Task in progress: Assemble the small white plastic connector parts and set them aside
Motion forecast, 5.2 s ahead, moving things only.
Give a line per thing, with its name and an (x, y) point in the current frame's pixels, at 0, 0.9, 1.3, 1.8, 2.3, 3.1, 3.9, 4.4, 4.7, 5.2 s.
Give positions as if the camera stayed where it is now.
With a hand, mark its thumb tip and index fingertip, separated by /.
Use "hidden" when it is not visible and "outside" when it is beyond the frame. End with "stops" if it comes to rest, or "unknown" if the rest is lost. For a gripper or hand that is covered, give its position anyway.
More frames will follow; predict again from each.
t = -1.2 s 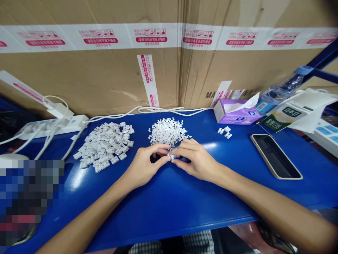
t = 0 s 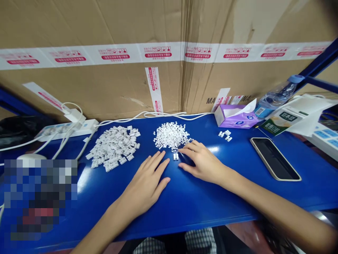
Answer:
white plastic connector housing: hidden hidden hidden hidden hidden (162, 159) (173, 157) (175, 161) stops
left hand: (168, 178)/(171, 160) (168, 178)/(169, 159) (168, 179)/(168, 159) (168, 178)/(168, 159) (152, 167)/(155, 156) (160, 156)/(163, 157) (171, 160)/(175, 155) (173, 163)/(176, 161) stops
right hand: (179, 165)/(176, 153) (182, 183)/(183, 155) (176, 187)/(172, 161) (213, 158)/(210, 141) (196, 150)/(195, 142) (196, 141)/(188, 136) (193, 141)/(188, 142) (190, 145)/(186, 148) (178, 160)/(174, 163) (179, 160)/(178, 163)

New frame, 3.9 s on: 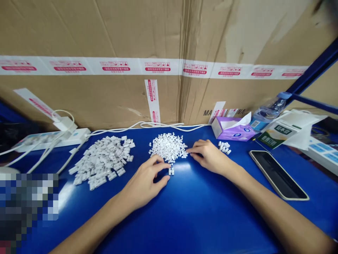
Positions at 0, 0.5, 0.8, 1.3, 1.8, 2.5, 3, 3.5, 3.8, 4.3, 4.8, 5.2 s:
white plastic connector housing: (171, 171) (173, 174) (172, 176) (173, 175) (173, 176) (173, 177) (173, 177) (173, 178) (173, 176) (176, 177) (177, 179) (178, 180)
left hand: (169, 174)/(174, 168) (170, 177)/(174, 175) (170, 179)/(174, 176) (170, 179)/(175, 176) (171, 179)/(175, 177) (171, 180)/(175, 178) (171, 181)/(174, 178) (172, 181)/(174, 180) (173, 181)/(175, 178) (171, 180)/(175, 177) (172, 182)/(176, 180) (174, 183)/(176, 179)
right hand: (193, 153)/(187, 154) (189, 157)/(185, 160) (177, 175)/(172, 177) (177, 174)/(176, 177) (178, 174)/(178, 177) (179, 175)/(178, 180) (178, 177)/(173, 180) (177, 178)/(169, 179) (176, 179)/(170, 179) (178, 175)/(172, 159) (177, 182)/(174, 163) (177, 181)/(180, 165)

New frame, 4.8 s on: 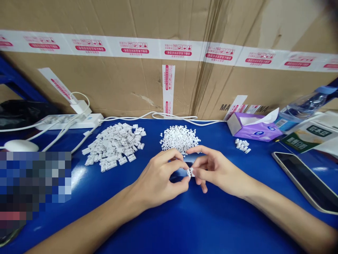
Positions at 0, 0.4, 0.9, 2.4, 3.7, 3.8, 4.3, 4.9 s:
left hand: (186, 174)/(190, 172) (187, 175)/(191, 171) (183, 172)/(187, 169) (183, 174)/(185, 151) (164, 151)/(167, 154) (163, 151)/(165, 154) (165, 154)/(170, 155) (162, 153)/(164, 157)
right hand: (191, 174)/(187, 155) (192, 174)/(195, 157) (193, 176)/(184, 169) (193, 181)/(187, 155) (193, 182)/(184, 160) (192, 180)/(184, 161) (191, 178)/(185, 171) (191, 176)/(187, 173)

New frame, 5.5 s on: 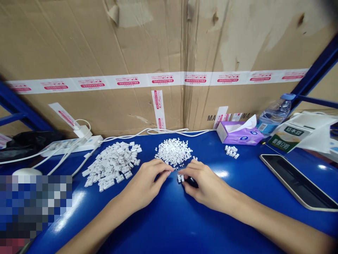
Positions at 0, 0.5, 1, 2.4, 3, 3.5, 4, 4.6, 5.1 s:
white plastic connector housing: (181, 179) (180, 178) (180, 178) (180, 184) (180, 184) (180, 184) (180, 184) (180, 184) (187, 182)
left hand: (169, 170)/(176, 172) (176, 177)/(182, 178) (176, 177)/(179, 177) (170, 208)/(174, 184) (174, 216)/(177, 188) unknown
right hand: (186, 183)/(177, 180) (186, 182)/(182, 185) (186, 183)/(177, 184) (181, 189)/(174, 177) (196, 202)/(196, 172) (193, 209)/(192, 173) (191, 212)/(188, 175) (195, 207)/(187, 181) (177, 190)/(172, 193)

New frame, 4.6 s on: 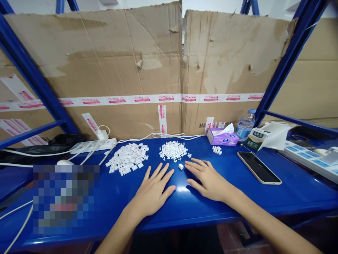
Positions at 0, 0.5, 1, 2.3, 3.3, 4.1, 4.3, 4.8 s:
white plastic connector housing: (181, 167) (184, 166) (188, 166) hidden hidden hidden hidden hidden
left hand: (175, 187)/(175, 170) (175, 187)/(175, 171) (174, 187)/(175, 171) (140, 165)/(145, 167) (174, 166)/(176, 164) stops
right hand: (188, 180)/(183, 167) (176, 172)/(173, 175) (188, 167)/(184, 167) (189, 147)/(188, 150) (192, 153)/(187, 152) (190, 156)/(186, 157) stops

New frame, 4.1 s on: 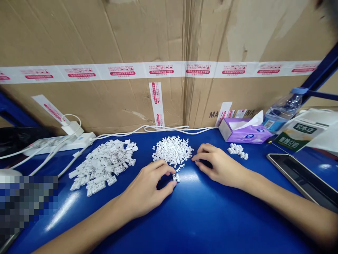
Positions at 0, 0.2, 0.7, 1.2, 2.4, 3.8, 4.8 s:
tiny white plastic insert: (193, 160) (194, 161) (195, 160) (190, 165) (179, 178) hidden hidden
left hand: (174, 181)/(177, 177) (175, 181)/(178, 178) (175, 182)/(178, 179) (175, 182)/(179, 179) (177, 186)/(179, 184) (177, 187)/(180, 182) (179, 187)/(180, 182)
right hand: (198, 162)/(191, 162) (199, 161)/(193, 164) (199, 162)/(194, 163) (196, 165)/(188, 169) (183, 182)/(180, 187) (181, 181)/(177, 167) (183, 183)/(192, 171)

